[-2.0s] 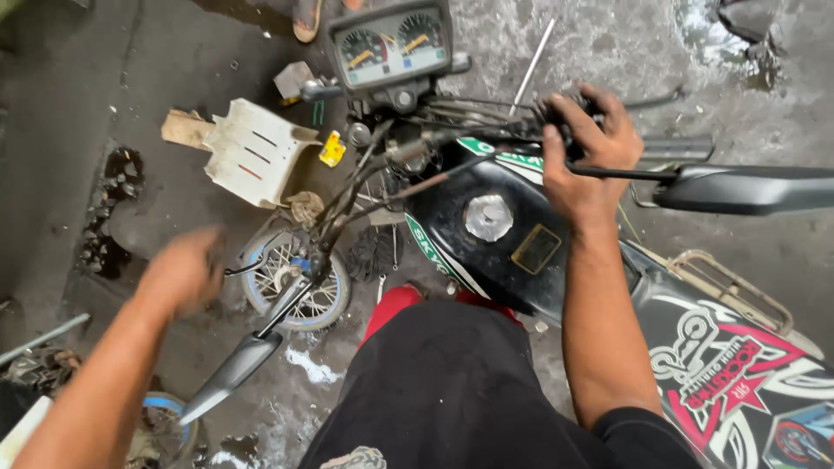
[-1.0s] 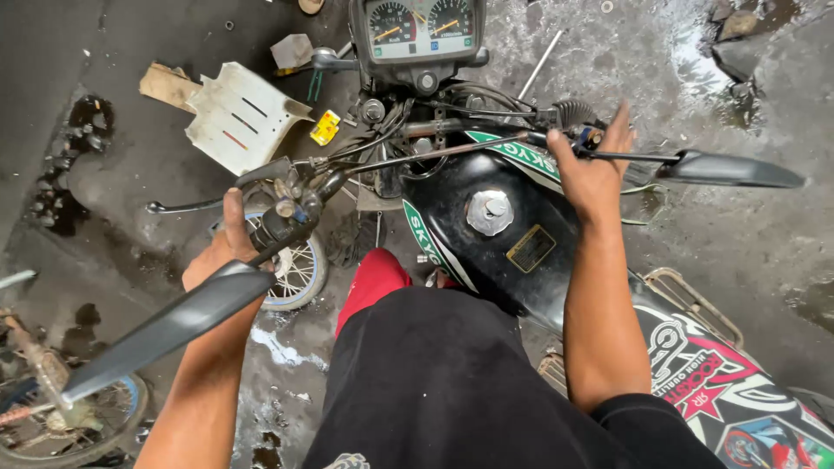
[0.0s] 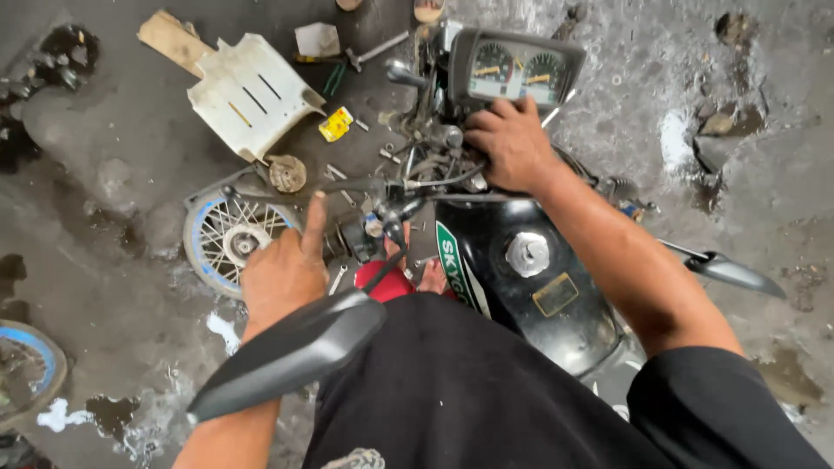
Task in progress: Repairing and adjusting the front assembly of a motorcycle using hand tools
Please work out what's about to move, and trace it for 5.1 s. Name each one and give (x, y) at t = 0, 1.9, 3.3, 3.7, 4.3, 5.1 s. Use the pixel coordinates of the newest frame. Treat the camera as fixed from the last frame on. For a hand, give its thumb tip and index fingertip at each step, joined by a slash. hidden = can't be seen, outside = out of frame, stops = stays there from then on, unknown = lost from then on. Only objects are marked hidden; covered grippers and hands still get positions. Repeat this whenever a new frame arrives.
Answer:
motorcycle handlebar with mirrors: (495, 193) (506, 170) (504, 164) (505, 163) (512, 165) (515, 176)
front fork assembly with gauge cluster: (517, 72) (530, 67) (530, 92) (536, 86) (539, 82) (544, 92)
left hand: (304, 249)/(311, 194) (313, 237)/(311, 169) (265, 167)/(264, 139) (303, 169)/(313, 158) (339, 224)/(309, 231) (327, 240)/(311, 216)
right hand: (471, 153)/(466, 140) (594, 199)/(594, 178) (622, 198)/(649, 171) (622, 199)/(654, 172) (627, 188)/(652, 159) (620, 208)/(652, 175)

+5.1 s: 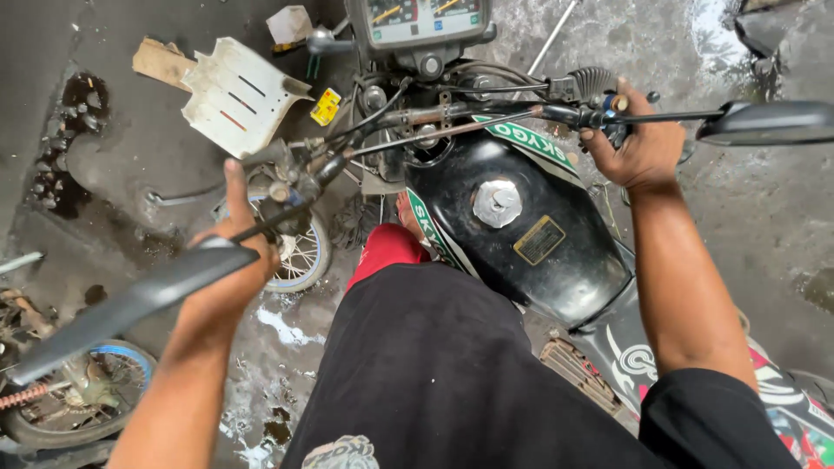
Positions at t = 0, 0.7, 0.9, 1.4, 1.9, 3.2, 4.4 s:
motorcycle handlebar with mirrors: (437, 121) (420, 125) (421, 125) (444, 122) (452, 118) (293, 180) (432, 143)
front fork assembly with gauge cluster: (424, 16) (340, 42) (346, 38) (412, 20) hidden hidden hidden
left hand: (248, 231)/(213, 212) (334, 293)/(278, 244) (324, 290)/(274, 237) (243, 232)/(237, 184) (234, 223)/(238, 220) (277, 245)/(258, 227) (292, 244)/(249, 179)
right hand: (586, 128)/(618, 80) (572, 25)/outside (580, 35)/outside (593, 122)/(621, 74) (596, 142)/(640, 113) (460, 287)/(472, 274) (449, 303)/(460, 290)

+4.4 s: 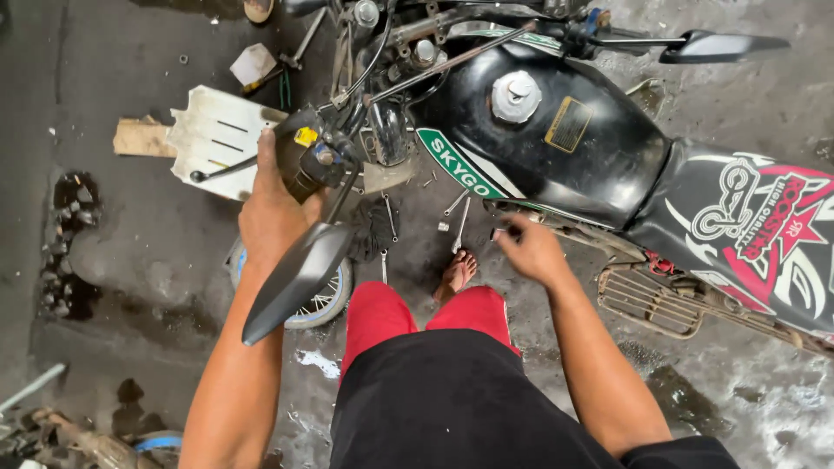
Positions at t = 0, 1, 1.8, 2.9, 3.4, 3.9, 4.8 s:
motorcycle handlebar with mirrors: (437, 39) (355, 147) (375, 127) stops
small metal handlebar clamp with bolts: hidden hidden hidden (395, 154) (418, 146) (373, 195) (357, 219)
small metal handlebar clamp with bolts: hidden hidden hidden hidden hidden (453, 168) (446, 186)
left hand: (326, 192)/(266, 128) (304, 225)/(262, 162) (330, 243)/(317, 225) (375, 164)/(378, 160) (421, 150)/(423, 149) (382, 198)/(380, 194) (360, 219)/(364, 221)
right hand: (497, 233)/(502, 220) (406, 388)/(421, 360) (435, 425)/(444, 404) (539, 277)/(546, 262) (462, 257)/(470, 254) (444, 172)/(453, 168) (464, 166)/(469, 168)

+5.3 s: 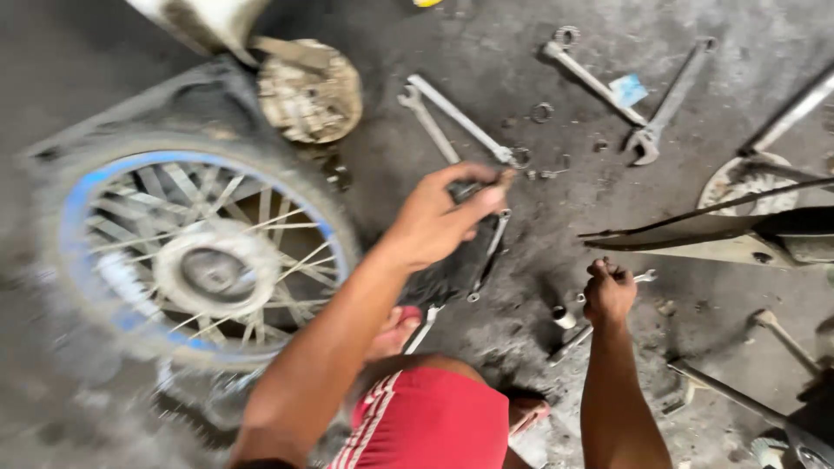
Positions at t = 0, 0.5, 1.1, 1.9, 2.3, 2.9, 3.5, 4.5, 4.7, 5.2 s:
small metal handlebar clamp with bolts: (480, 186) (441, 442) hidden hidden hidden hidden hidden hidden hidden hidden
small metal handlebar clamp with bolts: (606, 271) outside hidden hidden hidden hidden hidden hidden hidden hidden
left hand: (499, 193)/(495, 181) (456, 413)/(458, 334) unknown
right hand: (600, 259)/(606, 266) (538, 414)/(513, 438) unknown

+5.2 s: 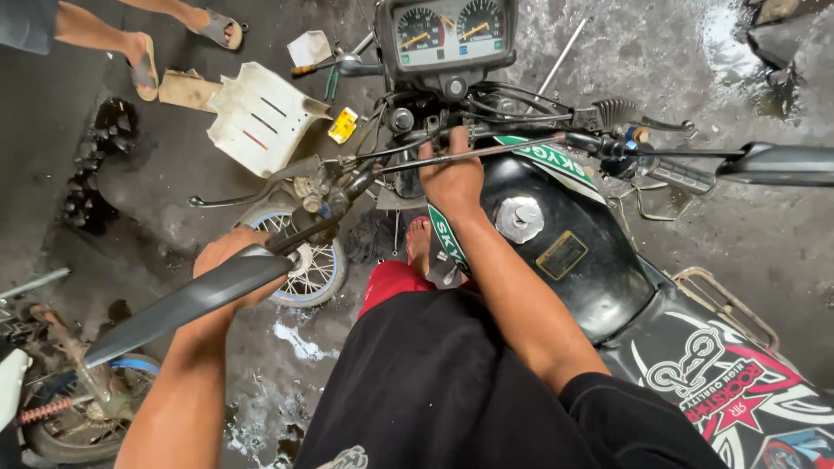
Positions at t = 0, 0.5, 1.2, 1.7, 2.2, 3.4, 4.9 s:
motorcycle handlebar with mirrors: (463, 143) (427, 155) (331, 245) (323, 259) (354, 225) (369, 212) (431, 172)
small metal handlebar clamp with bolts: (440, 134) (430, 133) (457, 139) (470, 196) (471, 170) (443, 170) (446, 166)
left hand: (278, 272)/(274, 261) (273, 261)/(271, 263) (269, 269)/(272, 260) (258, 275)/(263, 264) (269, 266)/(263, 264) (280, 267)/(272, 265) (296, 227)/(294, 222)
right hand: (425, 144)/(443, 143) (420, 145)/(436, 129) (440, 150)/(456, 149) (473, 163)/(466, 167) (461, 166)/(466, 155) (428, 157)/(429, 149) (446, 168)/(447, 171)

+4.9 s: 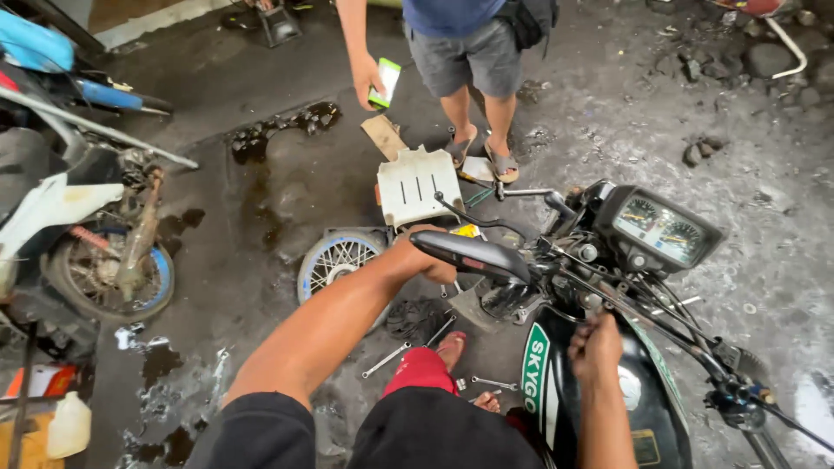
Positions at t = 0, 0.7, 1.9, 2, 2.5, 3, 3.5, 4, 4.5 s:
motorcycle handlebar with mirrors: (632, 302) (631, 310) (634, 307) (617, 298) (624, 301) (612, 296) (631, 306) (627, 307) (619, 296)
small metal handlebar clamp with bolts: (590, 313) (620, 328) (610, 296) (613, 293) (613, 287) (602, 282) (608, 280) (609, 282) (612, 288)
left hand: (440, 269)/(438, 265) (469, 282)/(458, 278) (460, 278)/(447, 278) (457, 276)/(448, 278) (446, 280)/(444, 277) (440, 282)/(435, 282) (451, 275)/(430, 274) (449, 279)/(434, 281) (449, 273)/(450, 272)
right hand: (591, 314)/(587, 317) (634, 328)/(623, 325) (609, 285)/(621, 286) (609, 283)/(620, 289) (614, 273)/(614, 288) (612, 270)/(611, 292) (608, 270)/(614, 282) (613, 271)/(605, 282) (614, 266)/(610, 293)

